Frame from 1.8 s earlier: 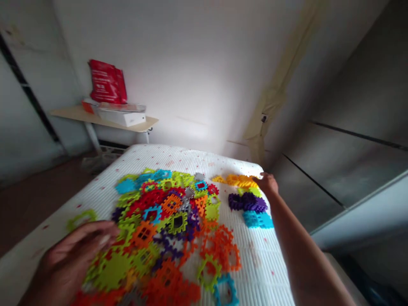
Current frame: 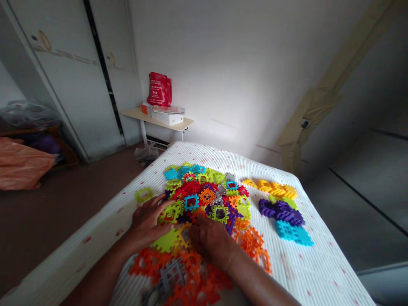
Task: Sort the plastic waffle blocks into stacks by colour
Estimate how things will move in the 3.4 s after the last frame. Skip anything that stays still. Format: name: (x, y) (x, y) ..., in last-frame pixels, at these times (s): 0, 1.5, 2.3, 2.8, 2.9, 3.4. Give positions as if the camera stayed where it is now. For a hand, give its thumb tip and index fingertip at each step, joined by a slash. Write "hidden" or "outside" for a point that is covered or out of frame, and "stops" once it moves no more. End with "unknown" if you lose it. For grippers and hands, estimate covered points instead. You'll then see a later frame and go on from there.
yellow waffle block: (184, 235) (267, 176) (263, 183) stops
right hand: (195, 238)/(195, 239) (264, 179)/(269, 176) (262, 183)/(266, 179) (267, 189)/(258, 175) (267, 189)/(259, 175) (266, 190)/(259, 178)

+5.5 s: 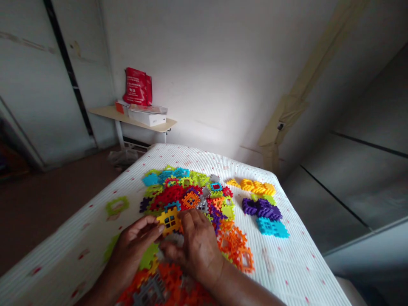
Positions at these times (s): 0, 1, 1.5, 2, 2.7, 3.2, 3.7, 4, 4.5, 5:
yellow window waffle block: (169, 222) (263, 184) (260, 183) (260, 184) hidden hidden hidden hidden hidden hidden
yellow waffle block: hidden hidden hidden hidden hidden hidden (141, 271) (141, 271) (135, 279) (168, 235)
right hand: (164, 245)/(176, 225) (262, 186)/(266, 184) (259, 186)/(263, 184) (259, 183)/(262, 182) (150, 281)/(155, 275) unknown

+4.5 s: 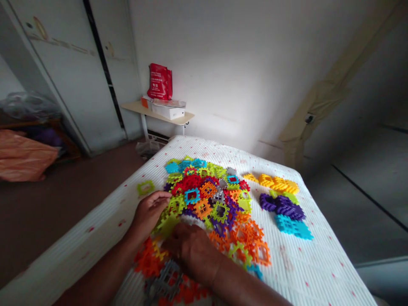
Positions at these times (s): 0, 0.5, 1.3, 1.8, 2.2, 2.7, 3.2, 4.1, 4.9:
yellow waffle block: (160, 249) (188, 217) (231, 193) (236, 185) (266, 177) (265, 178) (266, 179) hidden hidden
left hand: (171, 199)/(171, 197) (174, 201)/(174, 197) (175, 200)/(174, 197) (174, 200)/(173, 197) (172, 198)/(172, 196) (169, 198)/(170, 196) (169, 197)/(169, 196) (169, 202)/(171, 197) (176, 207)/(177, 204)
right hand: (171, 251)/(170, 252) (196, 232)/(192, 229) (235, 195)/(233, 188) (237, 189)/(242, 181) (267, 178)/(272, 176) (265, 178)/(270, 177) (274, 171)/(274, 166) (187, 228)/(186, 203) (193, 219)/(195, 201)

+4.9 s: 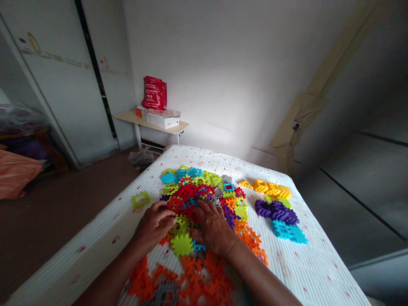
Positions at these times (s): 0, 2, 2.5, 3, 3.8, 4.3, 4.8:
lime green frame block: (140, 200) (140, 200) (140, 200) (149, 191) hidden hidden hidden
right hand: (191, 230)/(192, 211) (181, 237)/(182, 210) (231, 192)/(238, 187) (223, 192)/(230, 185) (196, 210)/(189, 195) (211, 215)/(203, 206) (232, 231)/(231, 218)

